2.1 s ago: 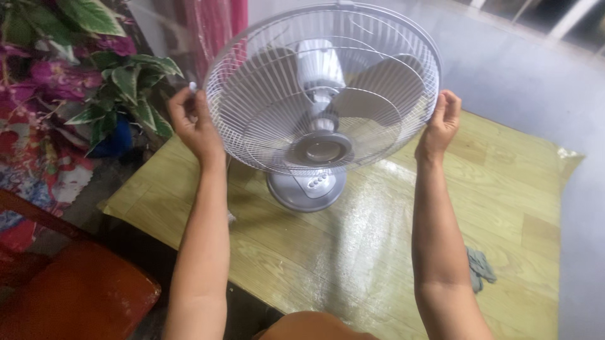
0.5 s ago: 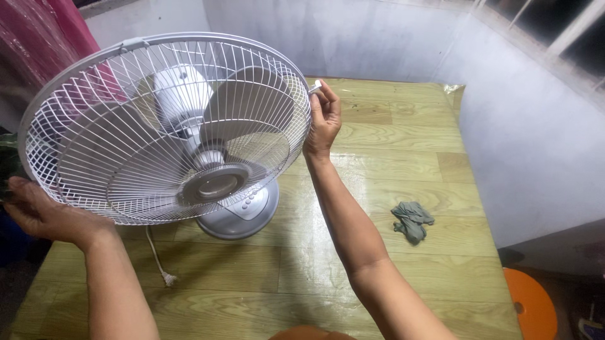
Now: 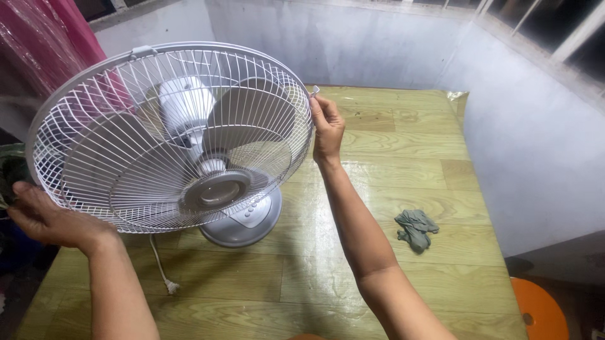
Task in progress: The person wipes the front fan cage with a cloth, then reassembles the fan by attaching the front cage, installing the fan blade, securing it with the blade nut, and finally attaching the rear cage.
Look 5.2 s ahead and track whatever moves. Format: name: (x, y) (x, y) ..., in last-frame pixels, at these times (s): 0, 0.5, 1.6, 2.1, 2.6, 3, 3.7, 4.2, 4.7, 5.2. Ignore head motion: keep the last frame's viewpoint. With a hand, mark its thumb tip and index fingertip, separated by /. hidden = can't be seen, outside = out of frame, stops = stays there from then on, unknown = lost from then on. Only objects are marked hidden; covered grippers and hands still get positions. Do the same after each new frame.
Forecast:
grey table fan with white wire cage: (187, 149) (181, 149) (200, 150) (198, 146) (201, 147) (193, 161) (195, 144) stops
left hand: (22, 194)/(7, 200) (12, 197)/outside (49, 185)/(77, 192) (57, 199)/(84, 194) (64, 201)/(73, 194) (137, 200)/(112, 193) (312, 89)/(292, 60) (316, 97)/(295, 59) (312, 94)/(293, 59) (313, 90)/(291, 60)
right hand: (314, 103)/(310, 100) (307, 102)/(309, 87) (62, 162)/(72, 113) (62, 139)/(68, 116) (62, 138)/(57, 109) (253, 132)/(250, 107) (290, 180)/(282, 175) (282, 193)/(287, 168) (287, 179)/(278, 173) (294, 175)/(284, 170)

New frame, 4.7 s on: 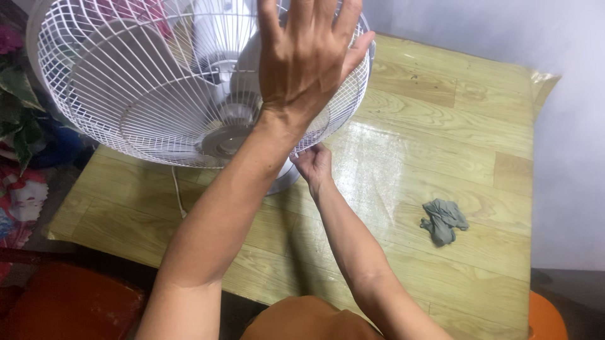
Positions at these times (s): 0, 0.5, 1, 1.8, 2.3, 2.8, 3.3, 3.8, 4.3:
grey table fan with white wire cage: (213, 83) (214, 82) (204, 85) (200, 81) (231, 84) (239, 86) (237, 82) (227, 86) (228, 85)
left hand: (359, 37)/outside (361, 31)/outside (328, 9)/outside (288, 62)/(313, 34) (143, 163)/(158, 155) (190, 156)/(211, 156) (190, 154)/(206, 154) (130, 152)/(162, 140) (133, 150)/(172, 135)
right hand: (312, 139)/(304, 130) (320, 136)/(311, 128) (373, 55)/(356, 45) (339, 78)/(358, 53) (173, 154)/(165, 121) (171, 161)/(165, 132) (243, 138)/(247, 118) (370, 58)/(378, 38) (369, 65)/(371, 36)

